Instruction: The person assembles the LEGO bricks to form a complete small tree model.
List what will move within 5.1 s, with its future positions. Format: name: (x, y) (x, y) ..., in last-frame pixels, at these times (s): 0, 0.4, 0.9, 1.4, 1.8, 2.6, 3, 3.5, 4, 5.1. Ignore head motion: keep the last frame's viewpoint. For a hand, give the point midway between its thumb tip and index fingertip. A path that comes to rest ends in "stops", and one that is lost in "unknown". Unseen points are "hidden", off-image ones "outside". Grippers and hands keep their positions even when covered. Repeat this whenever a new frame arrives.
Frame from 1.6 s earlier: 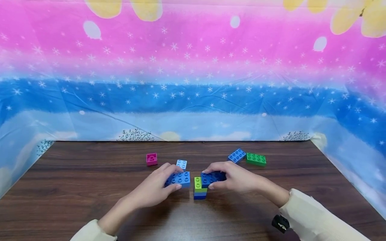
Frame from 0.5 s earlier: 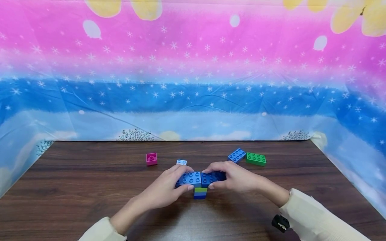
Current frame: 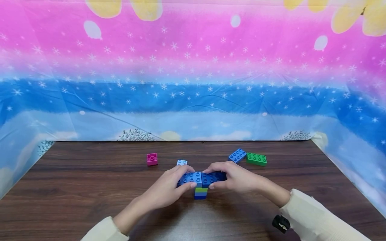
right hand: (202, 178) (202, 177) (202, 177) (202, 177) (202, 177) (202, 177) (202, 177) (202, 176) (210, 173) (242, 155)

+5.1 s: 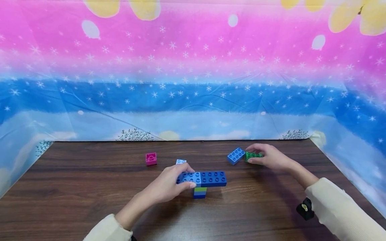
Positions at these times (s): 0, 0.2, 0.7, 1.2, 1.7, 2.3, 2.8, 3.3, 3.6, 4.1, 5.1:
green 2x4 brick: (255, 157) (255, 157) (255, 158) (253, 160) (254, 164) (251, 163) (243, 163) (231, 165) (225, 167) (215, 172) (209, 173)
right hand: (241, 154) (244, 153) (245, 155) (246, 157) (247, 160) (243, 161) (235, 161) (223, 163) (218, 165) (208, 170) (202, 171)

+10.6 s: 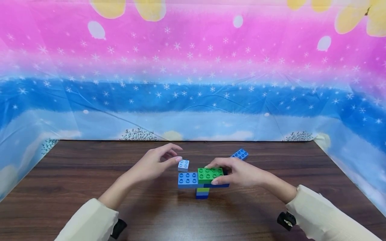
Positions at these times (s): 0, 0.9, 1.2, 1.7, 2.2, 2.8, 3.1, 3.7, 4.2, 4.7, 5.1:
pink 2x2 brick: (154, 158) (154, 158) (154, 156) (154, 157) (153, 156) (156, 155) (159, 158) (184, 168) (192, 174) stops
left hand: (179, 153) (162, 149) (161, 150) (160, 152) (158, 155) (156, 153) (160, 157) (181, 165) (187, 171) (190, 172) (191, 173)

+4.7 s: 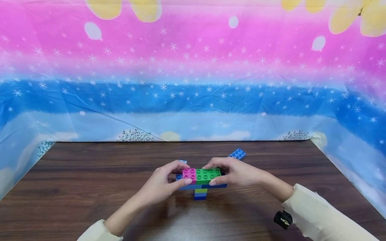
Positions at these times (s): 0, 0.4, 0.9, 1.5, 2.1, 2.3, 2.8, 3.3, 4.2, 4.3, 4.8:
right hand: (203, 173) (202, 173) (203, 173) (202, 173) (202, 174) (203, 174) (202, 173) (203, 174) (214, 161) (216, 159) (228, 154)

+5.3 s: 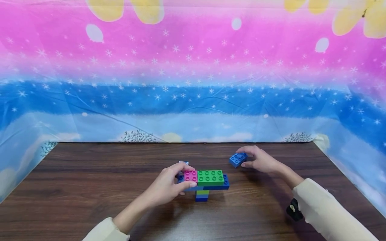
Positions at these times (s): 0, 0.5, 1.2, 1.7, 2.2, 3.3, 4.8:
light blue 2x4 brick: (239, 159) (240, 161) (241, 163) (244, 166) (245, 166) (237, 161) (206, 171)
right hand: (233, 156) (232, 158) (233, 161) (234, 164) (236, 163) (228, 160) (198, 170)

